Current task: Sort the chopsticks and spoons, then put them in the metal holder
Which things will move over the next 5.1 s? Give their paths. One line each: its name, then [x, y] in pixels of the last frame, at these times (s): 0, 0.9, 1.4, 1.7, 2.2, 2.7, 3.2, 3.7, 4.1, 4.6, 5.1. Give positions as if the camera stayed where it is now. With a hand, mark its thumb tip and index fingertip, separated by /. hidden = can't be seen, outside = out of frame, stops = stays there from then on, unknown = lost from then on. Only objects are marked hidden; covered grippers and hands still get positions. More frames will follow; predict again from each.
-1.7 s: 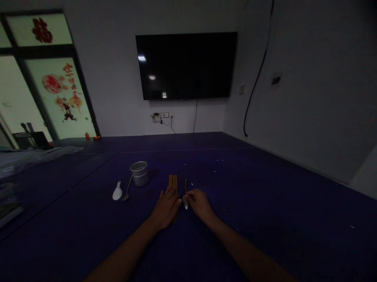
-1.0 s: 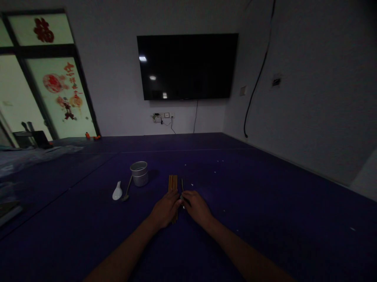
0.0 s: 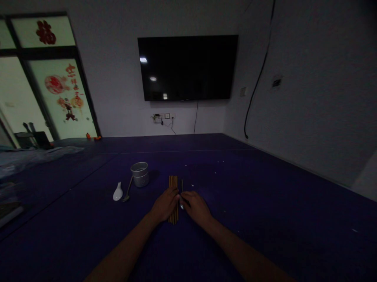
white ceramic spoon: [117, 192] [117, 192] [118, 189] [118, 189] [132, 169] [186, 187] [193, 192] [192, 196] stops
left hand: [179, 197]/[180, 192] [138, 178]/[135, 174] [122, 190]/[115, 189] [121, 190]/[116, 188] [136, 177]/[127, 166] [182, 200]/[184, 185] [182, 205]/[184, 191] [182, 205]/[184, 195] [180, 207]/[185, 198] stops
right hand: [182, 201]/[179, 201] [184, 197]/[179, 194] [184, 198]/[179, 195] [184, 198]/[180, 195] [184, 195]/[180, 191] [182, 194]/[180, 201] [197, 188]/[193, 195] [196, 192]/[196, 197] [197, 192]/[197, 195] [195, 191]/[195, 192] [194, 192]/[194, 189]

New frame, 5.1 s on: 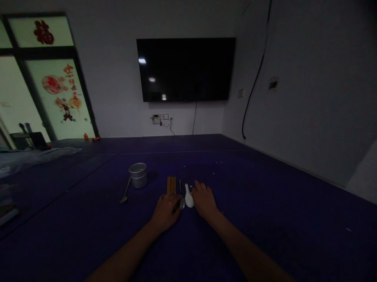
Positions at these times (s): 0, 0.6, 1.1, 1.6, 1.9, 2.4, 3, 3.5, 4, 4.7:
metal spoon: [126, 191] [126, 191] [126, 191] [126, 191] [126, 191] [128, 186] [122, 183] [143, 173] [187, 182] [199, 195]
left hand: [181, 208]/[183, 199] [181, 208]/[183, 199] [181, 208]/[183, 199] [183, 207]/[184, 198] [156, 184]/[154, 190] [129, 192]/[121, 193] [121, 191]/[119, 193] [148, 181]/[150, 183] [186, 198]/[189, 199] [165, 185]/[166, 193]
right hand: [192, 193]/[192, 190] [186, 199]/[184, 192] [188, 199]/[183, 193] [188, 196]/[184, 190] [185, 195]/[181, 190] [184, 193]/[187, 200] [184, 194]/[186, 200] [186, 189]/[186, 196] [185, 190]/[181, 195] [197, 186]/[195, 197]

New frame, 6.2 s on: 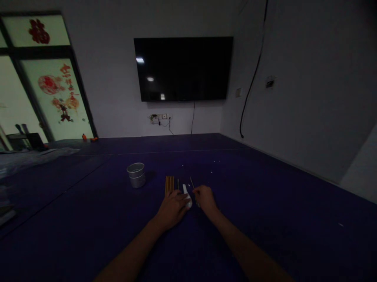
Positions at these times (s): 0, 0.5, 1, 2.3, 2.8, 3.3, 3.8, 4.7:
round metal holder: [137, 175] [137, 175] [137, 175] [137, 175] [136, 174] [165, 176] [205, 173] [207, 177]
left hand: [188, 209]/[192, 202] [187, 208]/[192, 203] [186, 208]/[191, 203] [185, 203]/[189, 201] [144, 180]/[139, 169] [164, 186]/[167, 185] [174, 191]/[175, 186] [164, 191]/[162, 196]
right hand: [195, 192]/[191, 194] [194, 195]/[193, 197] [193, 194]/[192, 198] [193, 192]/[190, 193] [191, 189]/[188, 185] [185, 192]/[187, 174] [198, 179]/[212, 168] [201, 181]/[215, 171]

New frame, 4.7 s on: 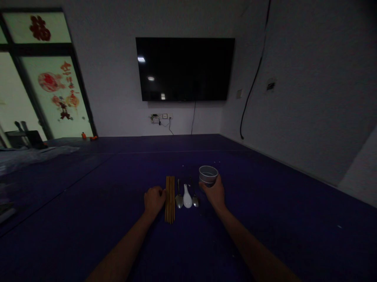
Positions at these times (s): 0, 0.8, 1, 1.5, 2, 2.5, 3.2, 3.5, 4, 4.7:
right hand: [201, 182]/[215, 171] [195, 182]/[195, 177] [182, 194]/[186, 202] stops

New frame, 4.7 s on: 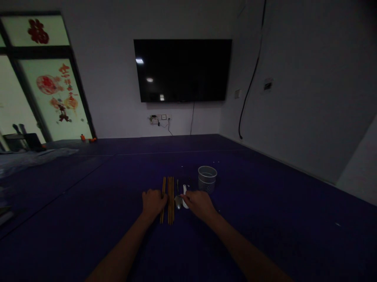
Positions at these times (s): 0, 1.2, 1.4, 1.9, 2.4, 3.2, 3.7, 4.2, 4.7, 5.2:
bunch of wooden chopsticks: [163, 200] [162, 199] [161, 199] [161, 199] [161, 198] [185, 186] [210, 172] [220, 151] [214, 160] [215, 161]
left hand: [166, 193]/[161, 200] [164, 197]/[160, 200] [164, 197]/[160, 200] [164, 197]/[160, 199] [163, 197]/[159, 198] [181, 198]/[179, 198] [169, 189]/[170, 192] [170, 189]/[169, 194] [166, 191]/[167, 196] [169, 193]/[169, 197]
right hand: [182, 196]/[187, 201] [182, 196]/[187, 202] [182, 196]/[187, 201] [182, 196]/[187, 202] [182, 196]/[187, 202] [185, 188]/[179, 189] [211, 166]/[204, 172] [218, 146]/[216, 153] [208, 159]/[208, 165] [207, 164]/[210, 168]

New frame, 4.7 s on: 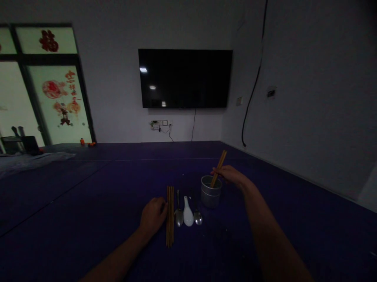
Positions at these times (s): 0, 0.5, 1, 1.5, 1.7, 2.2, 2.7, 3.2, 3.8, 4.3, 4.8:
bunch of wooden chopsticks: [219, 169] [220, 171] [221, 171] [222, 172] [222, 171] [226, 171] stops
bunch of wooden chopsticks: [168, 216] [168, 216] [168, 216] [168, 216] [168, 216] [168, 216] [168, 214] [166, 215] [161, 216] [160, 212] [160, 206]
right hand: [211, 168]/[211, 175] [210, 173]/[214, 178] [219, 163]/[216, 170] [216, 167]/[219, 175] [220, 163]/[225, 168] [196, 155]/[196, 161] [175, 190]/[175, 193] [177, 189]/[178, 191] [177, 189]/[179, 190] [177, 190]/[178, 190] [171, 191]/[176, 198]

